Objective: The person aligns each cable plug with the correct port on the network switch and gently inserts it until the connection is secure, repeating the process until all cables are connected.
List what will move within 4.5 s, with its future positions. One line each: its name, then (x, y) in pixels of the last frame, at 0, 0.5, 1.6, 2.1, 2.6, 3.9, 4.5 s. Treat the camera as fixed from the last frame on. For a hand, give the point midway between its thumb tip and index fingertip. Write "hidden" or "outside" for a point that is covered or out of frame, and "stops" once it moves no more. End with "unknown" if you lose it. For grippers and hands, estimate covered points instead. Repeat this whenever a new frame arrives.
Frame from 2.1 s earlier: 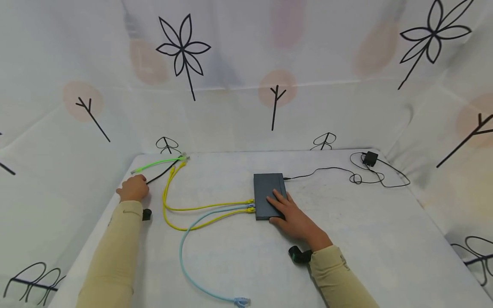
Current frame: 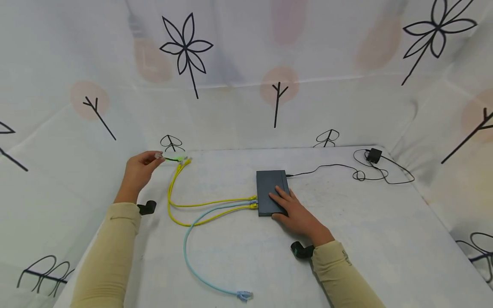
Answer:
short black ethernet cable: (171, 159) (170, 162) (201, 175) (217, 179) (213, 189) (206, 198) (207, 198)
left hand: (169, 155) (168, 143) (221, 173) (234, 180) (243, 187) (253, 194) (255, 193)

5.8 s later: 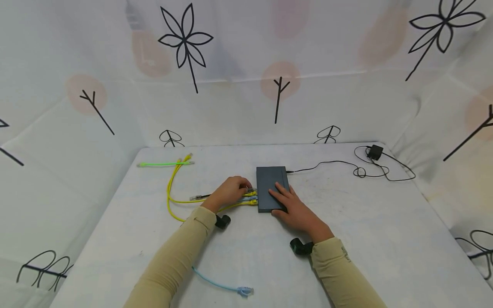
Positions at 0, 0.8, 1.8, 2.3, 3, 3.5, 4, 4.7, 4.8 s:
short black ethernet cable: (208, 195) (208, 195) (209, 194) (208, 195) (225, 192) stops
left hand: (257, 190) (257, 189) (258, 190) (257, 190) (243, 183) (227, 172) (212, 166) (196, 163) (193, 163)

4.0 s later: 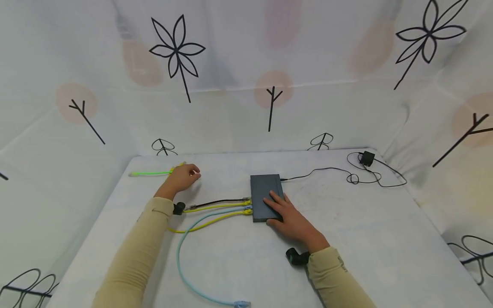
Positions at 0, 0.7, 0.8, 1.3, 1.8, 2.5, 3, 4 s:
short green ethernet cable: (158, 174) (155, 175) (156, 175) (154, 180) (152, 178) (151, 182) (152, 186) (155, 185)
left hand: (205, 174) (189, 171) (187, 172) (183, 174) (180, 177) (181, 175) (181, 176) (188, 173)

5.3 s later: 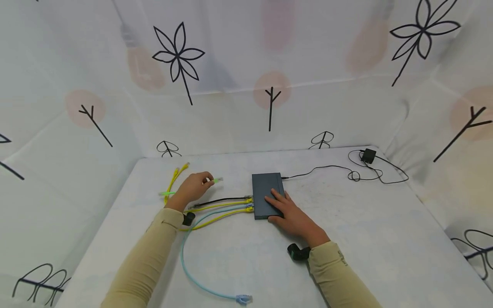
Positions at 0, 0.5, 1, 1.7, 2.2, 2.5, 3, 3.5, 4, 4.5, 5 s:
short green ethernet cable: (191, 189) (203, 190) (215, 191) (220, 194) stops
left hand: (221, 183) (233, 187) (244, 191) (250, 194) (252, 195) stops

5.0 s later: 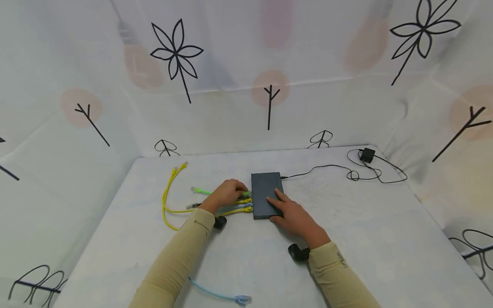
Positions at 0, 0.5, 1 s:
left hand: (253, 192) (248, 191) (237, 196)

